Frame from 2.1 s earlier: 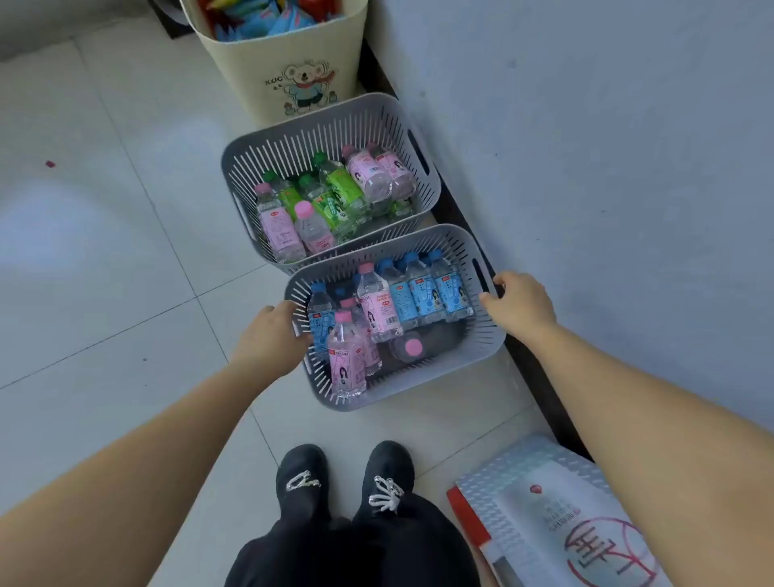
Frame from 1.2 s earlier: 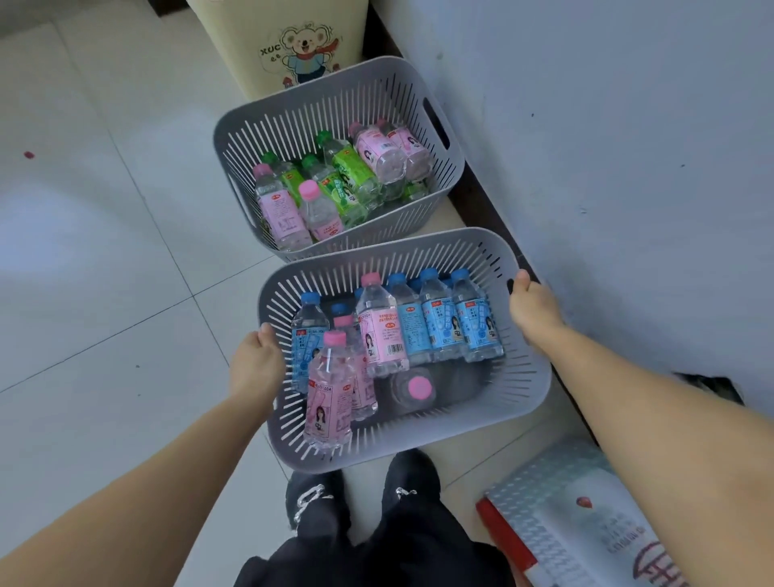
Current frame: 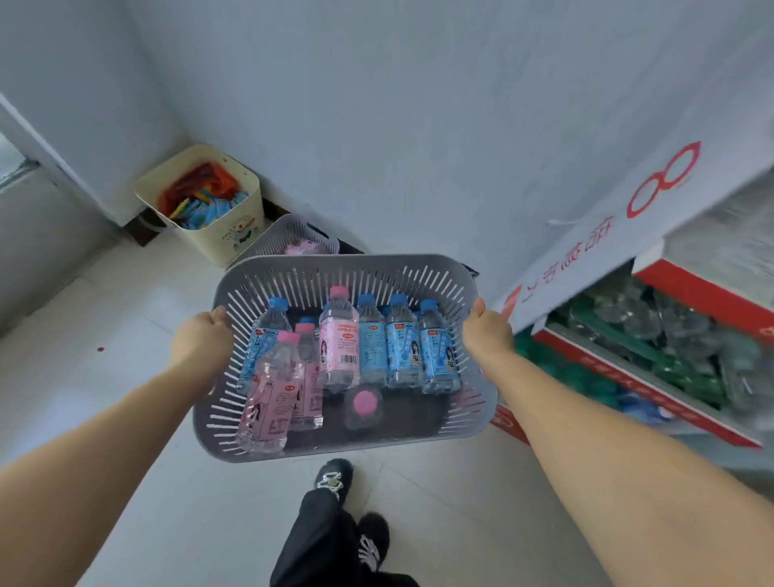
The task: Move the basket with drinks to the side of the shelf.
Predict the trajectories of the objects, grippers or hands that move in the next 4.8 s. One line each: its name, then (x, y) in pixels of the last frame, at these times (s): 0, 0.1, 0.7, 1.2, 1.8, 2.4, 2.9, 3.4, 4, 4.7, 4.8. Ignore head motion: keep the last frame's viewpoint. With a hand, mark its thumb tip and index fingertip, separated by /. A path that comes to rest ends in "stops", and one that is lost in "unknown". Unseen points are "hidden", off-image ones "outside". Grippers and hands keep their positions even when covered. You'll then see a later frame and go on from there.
gray basket with blue and pink drinks: (346, 358) (363, 384) outside outside outside hidden hidden hidden hidden hidden hidden
left hand: (217, 304)/(224, 334) (239, 316)/(240, 347) (418, 446)/(396, 458) outside outside unknown
right hand: (479, 299)/(473, 328) (505, 332)/(500, 359) outside outside unknown

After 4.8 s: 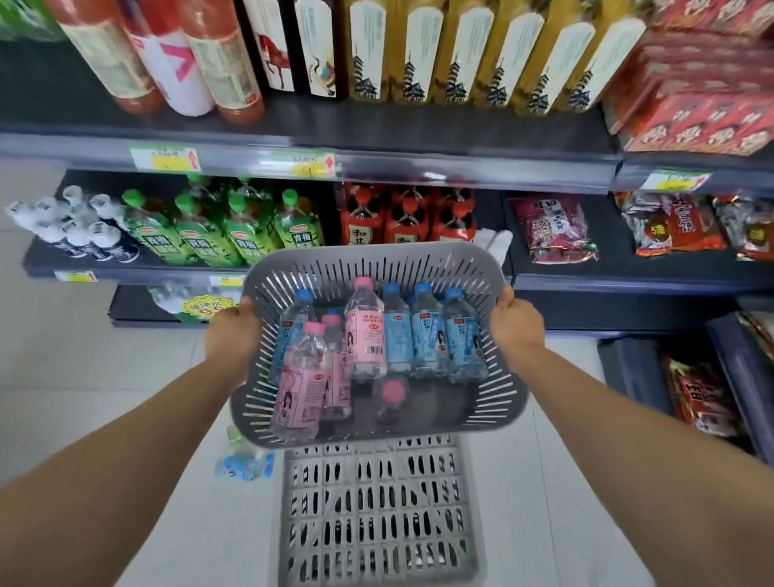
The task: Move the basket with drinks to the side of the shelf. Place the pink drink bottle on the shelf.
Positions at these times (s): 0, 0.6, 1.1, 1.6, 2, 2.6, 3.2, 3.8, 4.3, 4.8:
gray basket with blue and pink drinks: (379, 345) (371, 344) (300, 492) (300, 492) (300, 492) hidden hidden hidden hidden hidden
left hand: (242, 295)/(253, 328) (255, 310)/(253, 328) (51, 436)/(47, 431) outside unknown
right hand: (509, 287)/(501, 318) (491, 308)/(510, 316) (324, 383)/(342, 368) (19, 560)/(85, 537) unknown

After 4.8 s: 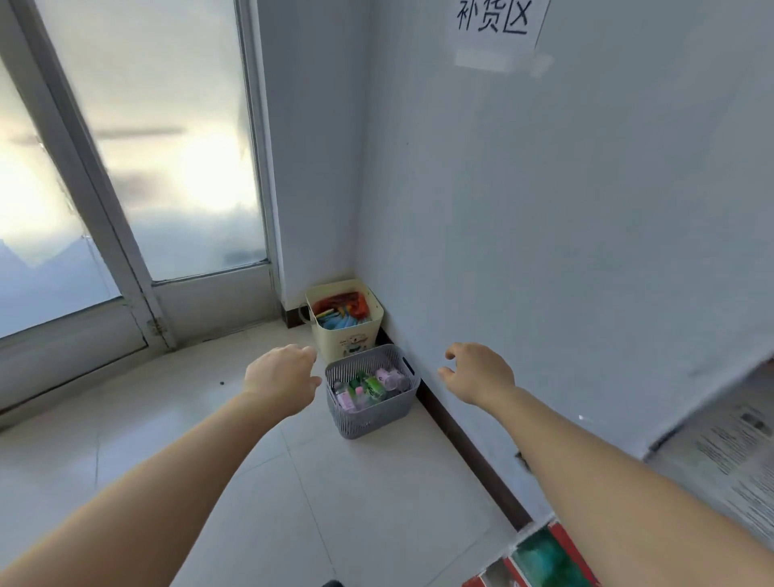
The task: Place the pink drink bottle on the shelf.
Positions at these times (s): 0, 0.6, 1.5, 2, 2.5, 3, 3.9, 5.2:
gray basket with green and pink drinks: (371, 390) (371, 390) (371, 390) (373, 392) (373, 384) (378, 339) (395, 357) outside
pink drink bottle: (346, 401) (346, 401) (346, 401) (344, 400) (339, 388) (340, 330) (348, 320) outside
pink drink bottle: hidden (362, 400) (362, 400) (362, 399) (358, 389) (359, 336) (356, 345) outside
green drink bottle: hidden hidden (365, 356) (365, 385) (366, 376) (373, 328) (387, 344) outside
left hand: (321, 371)/(311, 358) (342, 308)/(334, 307) (339, 356)/(334, 357) (326, 384)/(333, 394) (321, 364)/(328, 377) (327, 306)/(328, 321) (361, 288)/(352, 308) outside
right hand: (442, 363)/(451, 357) (423, 299)/(428, 301) (400, 335)/(405, 336) (405, 355)/(405, 367) (414, 349)/(412, 365) (439, 313)/(433, 325) (497, 359)/(472, 379) unknown

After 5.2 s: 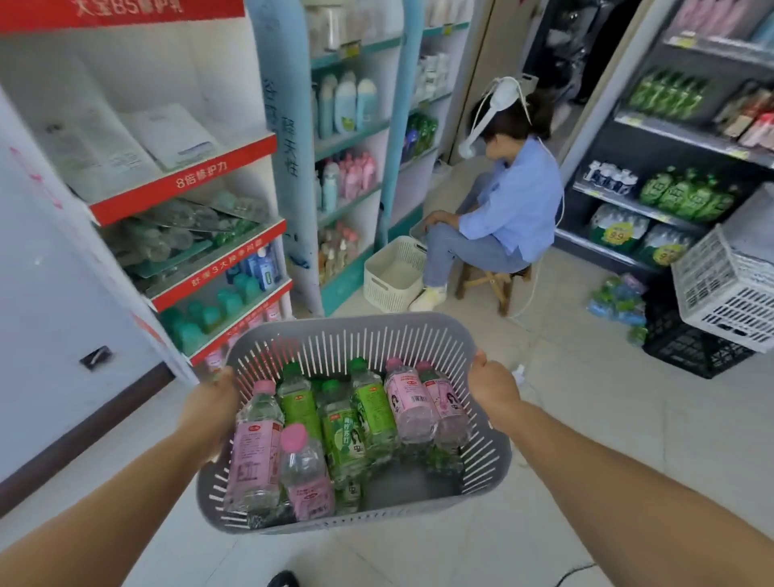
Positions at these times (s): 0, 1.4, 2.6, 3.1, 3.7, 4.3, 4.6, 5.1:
gray basket with green and pink drinks: (353, 422) (683, 277) outside outside outside stops
pink drink bottle: (256, 450) (627, 257) (762, 221) outside outside outside stops
pink drink bottle: (306, 474) (632, 290) (764, 249) outside outside outside outside outside
green drink bottle: (342, 431) (653, 293) outside outside stops
left hand: (227, 367)/(238, 404) (629, 220)/(616, 237) (755, 195)/(749, 212) (765, 212)/(765, 227) outside/(762, 223) outside outside outside
right hand: (481, 351)/(472, 380) outside outside outside outside outside outside outside

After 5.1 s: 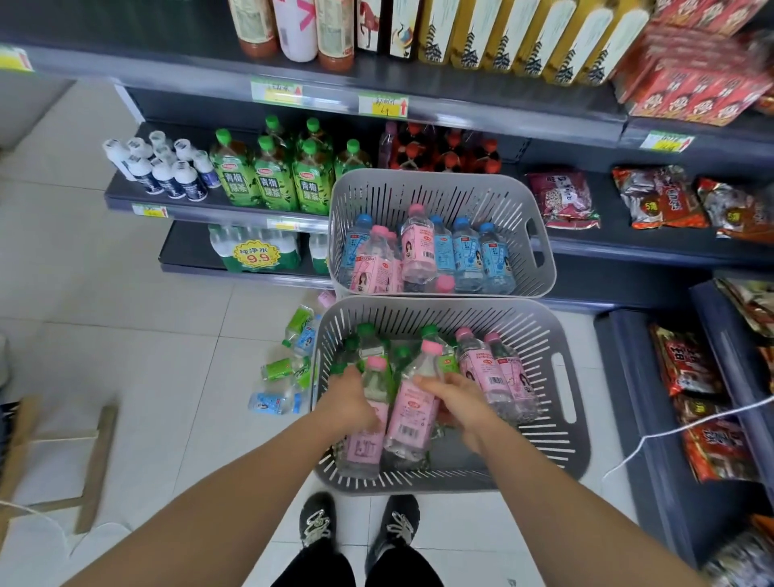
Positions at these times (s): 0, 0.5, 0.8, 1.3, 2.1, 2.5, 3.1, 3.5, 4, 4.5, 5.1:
pink drink bottle: (366, 418) (376, 364) (362, 331) (263, 256) outside outside outside outside outside outside outside
pink drink bottle: (415, 402) (428, 365) (415, 336) (347, 243) outside outside outside outside outside outside outside
left hand: (379, 430)/(363, 386) (397, 358)/(386, 347) (353, 318)/(370, 321) (276, 265)/(273, 235) outside outside outside outside outside outside outside
right hand: (410, 385)/(421, 381) (420, 334)/(400, 344) (402, 326)/(395, 328) (330, 242)/(353, 232) outside outside outside outside outside outside outside

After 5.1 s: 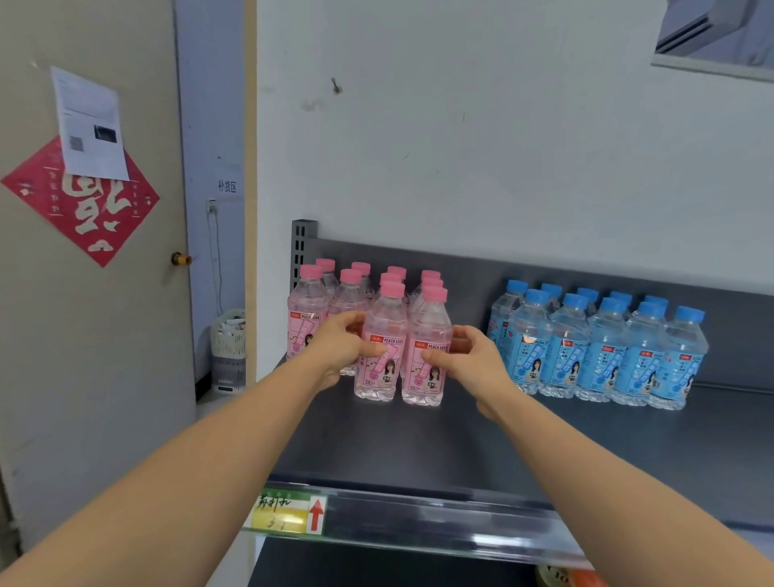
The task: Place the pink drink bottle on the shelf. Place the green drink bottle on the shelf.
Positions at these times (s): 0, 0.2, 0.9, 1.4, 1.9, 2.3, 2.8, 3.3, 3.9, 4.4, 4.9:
left hand: (383, 356)/(378, 320) (387, 353)/(378, 321) (377, 360)/(377, 348) (373, 388)/(353, 360) (543, 492)/(526, 463) outside outside unknown
right hand: (421, 355)/(440, 332) (422, 356)/(440, 331) (423, 370)/(441, 351) (474, 406)/(483, 389) (708, 557)/(707, 525) outside unknown

